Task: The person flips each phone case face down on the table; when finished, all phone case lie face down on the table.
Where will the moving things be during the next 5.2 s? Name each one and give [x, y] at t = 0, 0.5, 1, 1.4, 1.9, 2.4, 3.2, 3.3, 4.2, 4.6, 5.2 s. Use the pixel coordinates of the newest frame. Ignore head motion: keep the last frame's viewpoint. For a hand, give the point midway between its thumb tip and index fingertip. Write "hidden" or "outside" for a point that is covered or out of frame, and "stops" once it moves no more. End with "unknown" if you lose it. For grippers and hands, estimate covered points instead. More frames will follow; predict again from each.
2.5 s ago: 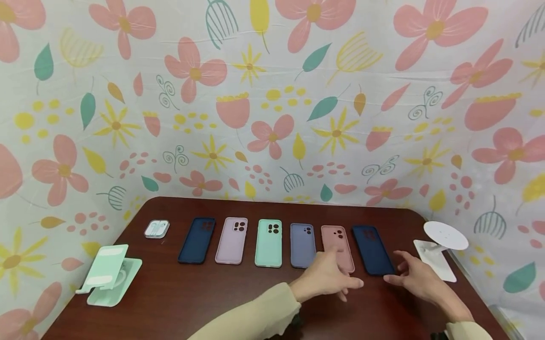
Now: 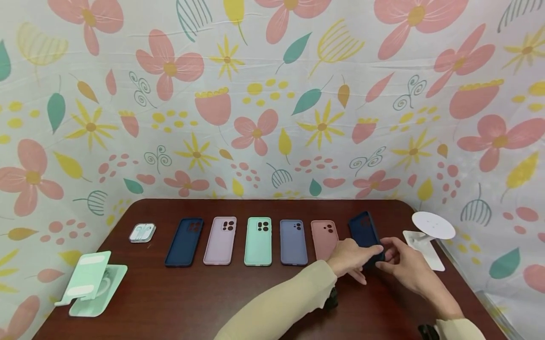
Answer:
left hand: [381, 256] [378, 255] [369, 236] [368, 236] [367, 238] [366, 244] [366, 250] [368, 251] [377, 265] [368, 254] [333, 250]
right hand: [388, 252] [380, 253] [372, 259] [371, 260] [372, 260] [377, 260] [387, 260] [388, 260] [389, 260] [388, 256] [362, 254]

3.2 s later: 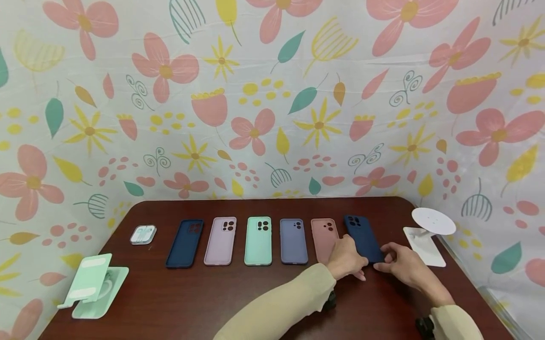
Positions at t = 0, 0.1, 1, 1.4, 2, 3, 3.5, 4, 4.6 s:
left hand: [367, 248] [368, 249] [377, 263] [367, 251] [332, 248] [330, 259] [328, 258] [338, 259] [345, 254]
right hand: [388, 258] [388, 258] [390, 258] [388, 253] [362, 252] [348, 258] [349, 259] [350, 254] [346, 247]

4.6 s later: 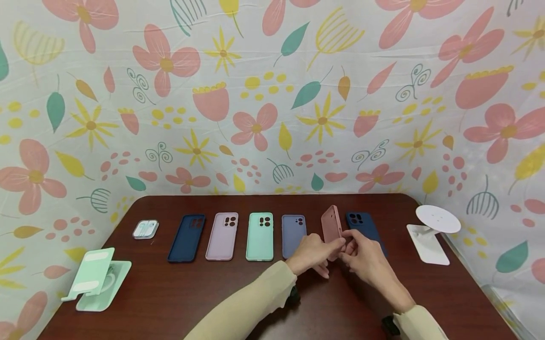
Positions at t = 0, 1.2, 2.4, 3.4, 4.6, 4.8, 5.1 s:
left hand: [348, 251] [336, 232] [331, 239] [335, 263] [325, 249] [315, 245] [304, 244]
right hand: [349, 245] [339, 256] [345, 257] [353, 255] [339, 249] [331, 249] [322, 251]

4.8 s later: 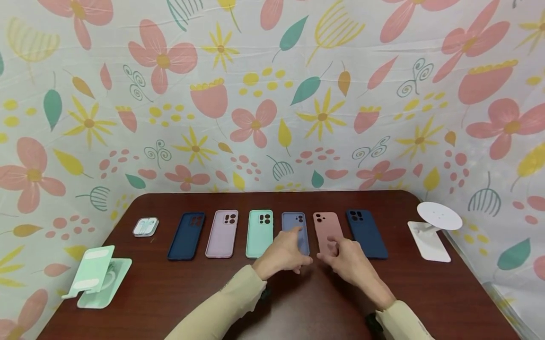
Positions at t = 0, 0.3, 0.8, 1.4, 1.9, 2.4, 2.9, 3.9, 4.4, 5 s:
left hand: [315, 243] [304, 241] [296, 244] [300, 257] [301, 251] [306, 250] [308, 250] [300, 235] [296, 229] [291, 234]
right hand: [331, 247] [322, 248] [315, 250] [313, 252] [314, 248] [313, 244] [311, 243] [299, 248] [298, 246] [305, 249]

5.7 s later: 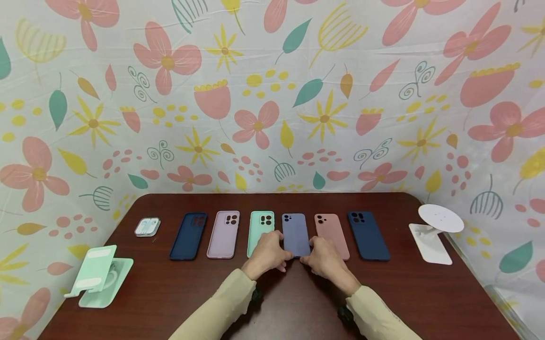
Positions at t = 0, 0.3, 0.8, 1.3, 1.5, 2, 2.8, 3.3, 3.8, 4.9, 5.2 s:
left hand: [297, 247] [297, 247] [297, 245] [287, 239] [276, 239] [263, 244] [262, 253] [267, 250] [270, 245] [269, 235] [265, 234]
right hand: [315, 252] [315, 252] [314, 250] [297, 248] [290, 250] [279, 251] [279, 256] [278, 250] [276, 244] [269, 251] [267, 253]

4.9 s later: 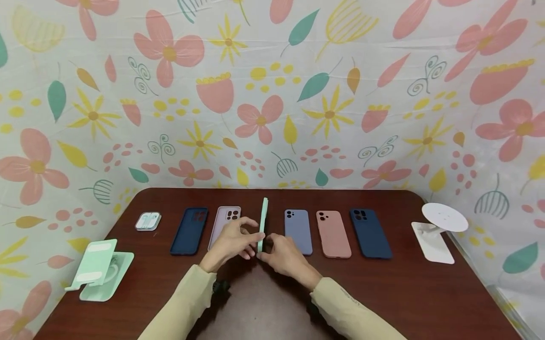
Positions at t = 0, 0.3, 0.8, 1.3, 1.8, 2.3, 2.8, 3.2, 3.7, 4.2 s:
left hand: [271, 232] [266, 231] [261, 230] [260, 239] [259, 249] [260, 256] [248, 245] [231, 240] [223, 241] [223, 243]
right hand: [270, 248] [269, 250] [271, 250] [276, 251] [278, 251] [278, 251] [265, 244] [249, 245] [240, 254] [240, 253]

